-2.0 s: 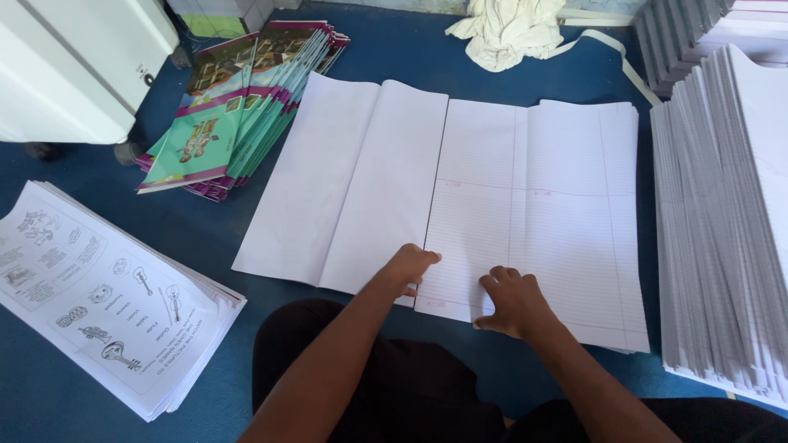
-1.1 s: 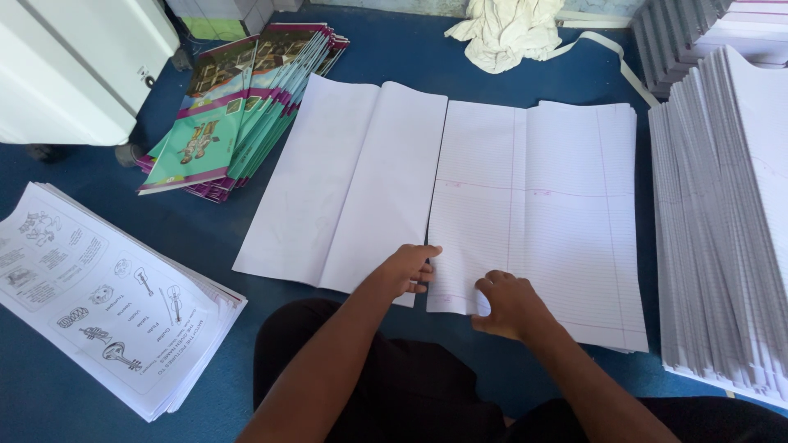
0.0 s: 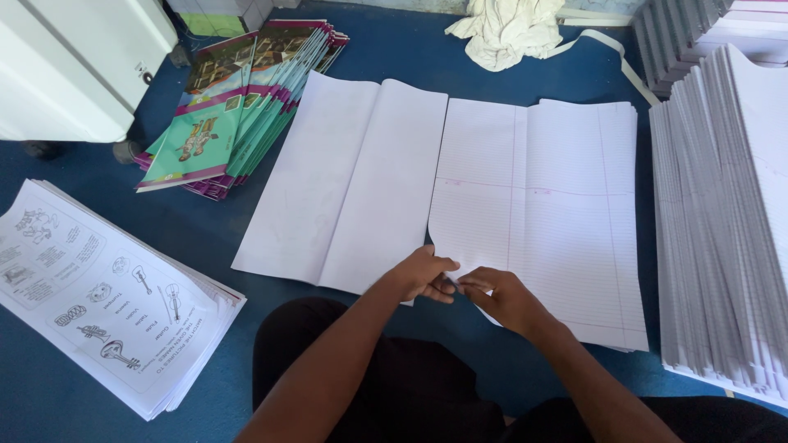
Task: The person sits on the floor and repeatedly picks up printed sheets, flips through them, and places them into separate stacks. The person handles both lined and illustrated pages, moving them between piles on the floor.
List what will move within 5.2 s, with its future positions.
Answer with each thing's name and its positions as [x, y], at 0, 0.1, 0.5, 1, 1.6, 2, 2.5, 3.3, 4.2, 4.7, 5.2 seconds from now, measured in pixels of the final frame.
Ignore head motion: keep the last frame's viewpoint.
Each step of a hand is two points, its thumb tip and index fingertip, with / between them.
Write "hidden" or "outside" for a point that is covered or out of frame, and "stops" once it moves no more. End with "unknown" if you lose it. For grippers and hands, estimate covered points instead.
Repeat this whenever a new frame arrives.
folded lined paper section: [767, 148] [767, 148] [767, 148] [767, 148] [767, 148] [767, 148] [767, 148] [767, 148] [767, 148] outside outside
left hand: [459, 263]/[452, 264] [461, 260]/[451, 265] [453, 244]/[456, 265] [459, 248]/[465, 262] [448, 241]/[422, 237] [469, 260]/[458, 272] [464, 251]/[453, 268] [457, 228]/[447, 244] [447, 254]/[445, 251] stops
right hand: [464, 291]/[457, 286] [465, 290]/[459, 286] [469, 282]/[462, 283] [474, 276]/[465, 279] [492, 267]/[487, 275] [479, 274]/[479, 278] [477, 268]/[485, 280] [483, 259]/[489, 284] [681, 203]/[731, 178] [765, 219]/[776, 228] [752, 202]/[779, 222]

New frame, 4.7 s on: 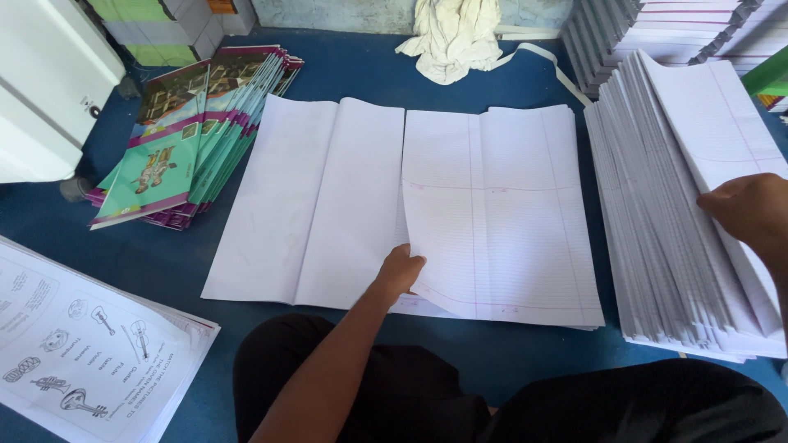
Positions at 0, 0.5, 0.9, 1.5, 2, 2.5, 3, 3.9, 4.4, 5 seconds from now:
large lined sheets: [491, 213] [493, 212] [492, 211] [491, 213] [495, 212] [495, 212] [491, 213] [477, 212] [477, 214] [526, 203]
folded lined paper section: [731, 166] [725, 180] [724, 185] [715, 193] [717, 194] [702, 193] [667, 158] [557, 214] [584, 216] [629, 201]
left hand: [421, 258]/[419, 256] [423, 258]/[422, 255] [421, 257]/[416, 250] [421, 258]/[416, 249] [422, 258]/[414, 247] [422, 261]/[416, 251] [418, 259]/[410, 233] [431, 258]/[424, 230] [468, 259]/[468, 237] [558, 293]/[564, 268]
right hand: [700, 201]/[709, 209] [686, 187]/[711, 203] [693, 208]/[716, 206] [689, 217]/[710, 209] [696, 223]/[712, 208] [711, 226]/[720, 223] [700, 184]/[706, 184] [565, 221]/[572, 212] [565, 225]/[569, 218] [567, 233]/[565, 226]

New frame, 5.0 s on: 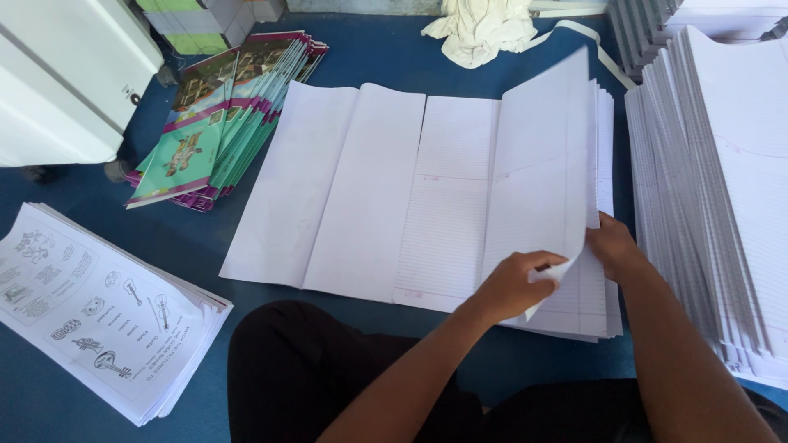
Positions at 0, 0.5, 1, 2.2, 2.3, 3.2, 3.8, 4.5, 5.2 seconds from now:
large lined sheets: [533, 194] [537, 213] [539, 212] [539, 209] [541, 209] [534, 211] [534, 206] [533, 211] [503, 196]
left hand: [556, 288]/[567, 264] [470, 253]/[470, 249] [488, 266]/[483, 257] [481, 258]/[482, 258] [483, 258]/[483, 259] [490, 264]/[487, 269] [486, 254]/[487, 263] [485, 264]/[482, 269] [342, 215]/[340, 217]
right hand: [577, 227]/[578, 219] [572, 232]/[580, 228] [590, 219]/[588, 225] [591, 210]/[588, 214] [589, 210]/[589, 215] [564, 236]/[577, 243] [582, 205]/[581, 225] [555, 243]/[574, 251] [516, 219]/[530, 218]

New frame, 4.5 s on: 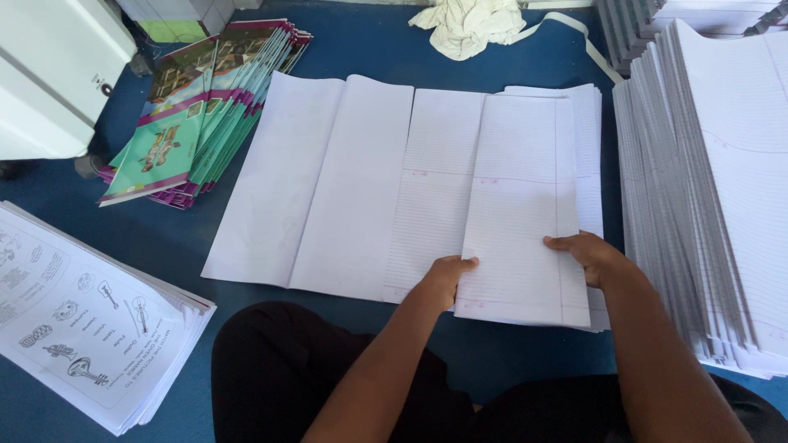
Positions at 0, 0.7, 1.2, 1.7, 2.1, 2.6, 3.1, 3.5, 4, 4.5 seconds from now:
large lined sheets: [523, 207] [493, 192] [394, 163] [353, 164] [350, 171] [355, 173] [357, 175] stops
left hand: [476, 260]/[472, 265] [330, 213]/[328, 215] [246, 242]/[233, 234] [242, 258]/[215, 249] [243, 255]/[216, 243] [241, 256]/[215, 236] [240, 249]/[222, 231] [218, 221]/[224, 228] [234, 237]/[219, 244] [244, 237]/[219, 234]
right hand: [545, 239]/[564, 247] [507, 216]/[520, 214] [412, 195]/[421, 191] [370, 196]/[379, 193] [370, 203]/[379, 198] [374, 204]/[382, 199] [375, 205]/[385, 201] stops

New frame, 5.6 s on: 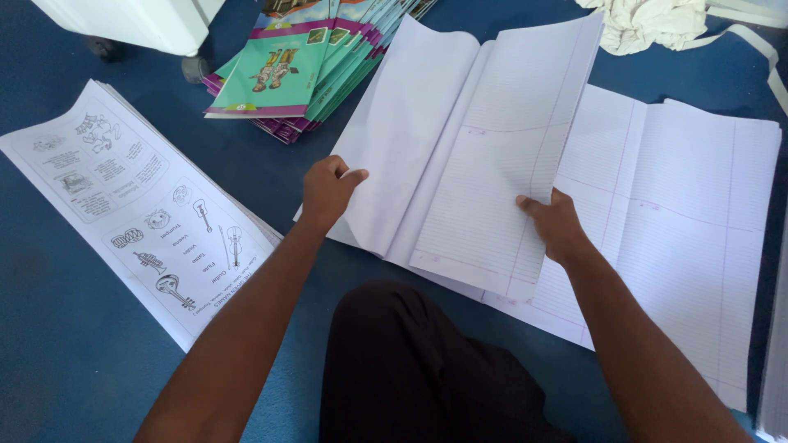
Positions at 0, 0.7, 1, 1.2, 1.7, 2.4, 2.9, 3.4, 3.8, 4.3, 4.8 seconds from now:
large lined sheets: [505, 158] [492, 168] [521, 180] [526, 180] [549, 173] [676, 143] [751, 194] [751, 186] [735, 186] [679, 324] hidden
illustrated sheet with blank back: [425, 145] [459, 125] [482, 156] [482, 153] [489, 151] [592, 107] [654, 173] [658, 166] [650, 172] [627, 194] [621, 201]
left hand: [364, 174]/[340, 187] [429, 178]/[417, 193] [418, 181]/[421, 186] [419, 210]/[415, 196] [424, 171]/[420, 182] [508, 146]/[511, 146] [567, 193]/[563, 188] [568, 198]/[569, 195] [568, 201]/[575, 207] [563, 217]/[563, 222] [566, 210]/[569, 218]
right hand: [520, 197]/[525, 195] [499, 195]/[502, 192] [500, 195]/[497, 193] [501, 195]/[499, 191] [518, 182]/[517, 182] [629, 170]/[616, 165] [701, 226]/[689, 222] [697, 224]/[692, 222] [689, 215]/[679, 222] [718, 204]/[672, 210] [735, 223]/[655, 230]

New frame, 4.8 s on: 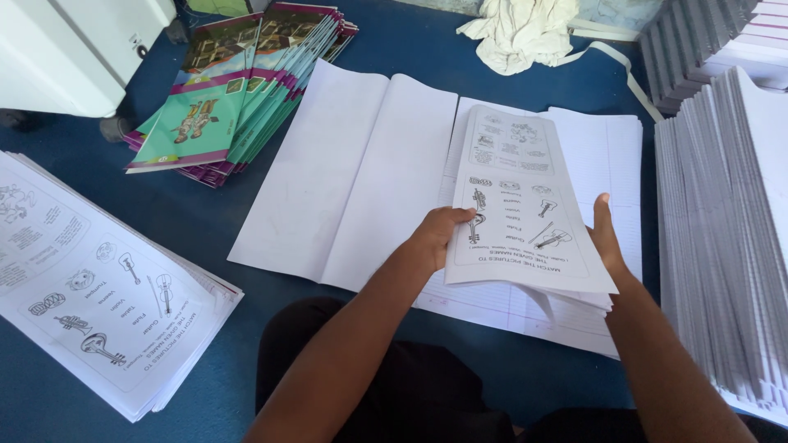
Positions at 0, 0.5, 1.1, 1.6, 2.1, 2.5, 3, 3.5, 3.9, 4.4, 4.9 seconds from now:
illustrated sheet with blank back: [517, 197] [509, 207] [510, 221] [508, 226] [512, 218] [522, 166] [561, 118] [567, 131] [566, 132] [573, 128] [565, 134]
left hand: [473, 211]/[480, 218] [471, 220]/[474, 223] [471, 245]/[470, 249] [469, 248]/[470, 253] [469, 247]/[469, 252] [466, 181]/[471, 184] [499, 123]/[503, 112] [510, 140]/[511, 127] [503, 143]/[510, 134] [508, 160]/[513, 144] [511, 164]/[514, 153]
right hand: [603, 201]/[553, 217] [576, 221]/[543, 238] [555, 233]/[540, 252] [547, 244]/[536, 257] [542, 246]/[545, 242] [551, 224]/[553, 216] [570, 202]/[576, 187] [573, 203]/[584, 180] [580, 203]/[582, 187] [581, 206]/[587, 191] [579, 205]/[584, 185]

